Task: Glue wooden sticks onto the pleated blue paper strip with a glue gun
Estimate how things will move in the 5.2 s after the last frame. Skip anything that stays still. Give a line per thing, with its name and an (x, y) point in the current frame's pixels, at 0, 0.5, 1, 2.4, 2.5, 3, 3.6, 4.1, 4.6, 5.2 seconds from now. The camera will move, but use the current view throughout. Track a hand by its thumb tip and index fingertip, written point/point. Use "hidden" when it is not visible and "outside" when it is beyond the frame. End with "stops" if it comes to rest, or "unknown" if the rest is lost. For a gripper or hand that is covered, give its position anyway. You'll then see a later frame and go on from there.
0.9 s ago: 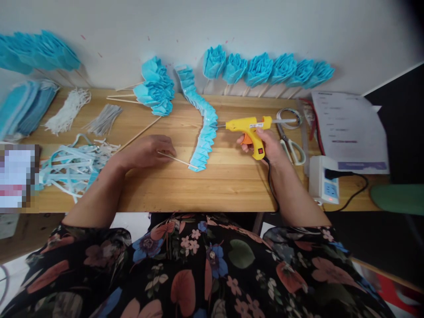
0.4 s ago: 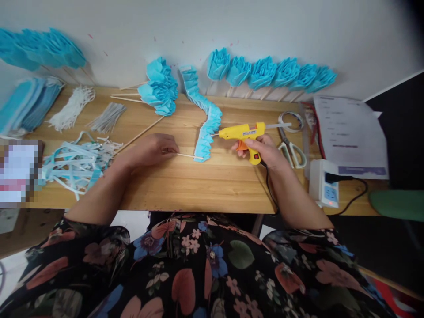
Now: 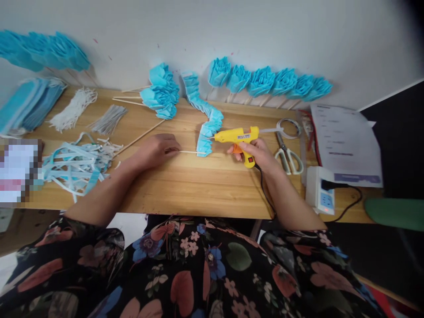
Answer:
yellow hot glue gun: (240, 139) (236, 146) (235, 145) (230, 148) (229, 148) (235, 147) (233, 146) (231, 147) (228, 150) (236, 147)
right hand: (237, 143)/(232, 153) (231, 153)/(227, 157) (231, 153)/(227, 157) (224, 156)/(223, 159) (223, 156)/(223, 160) (230, 153)/(229, 158) (227, 153)/(228, 159) (226, 154)/(227, 161) (225, 157)/(223, 159) (230, 155)/(229, 159)

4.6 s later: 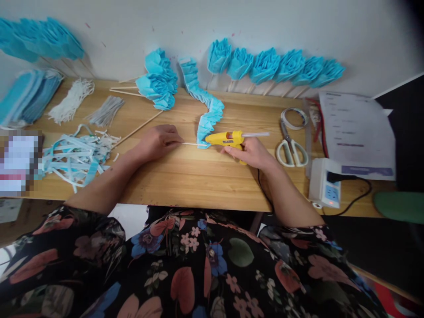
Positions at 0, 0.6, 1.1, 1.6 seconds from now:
yellow hot glue gun: (228, 140) (236, 138) (232, 141) (246, 129)
thin wooden stick: (186, 143) (186, 145) (188, 144) (182, 129)
left hand: (181, 143)/(181, 146) (182, 144)/(182, 145) (182, 141)/(181, 146) (178, 129)/(179, 132)
right hand: (224, 148)/(223, 151) (230, 146)/(229, 151) (224, 150)/(226, 153) (242, 134)/(238, 139)

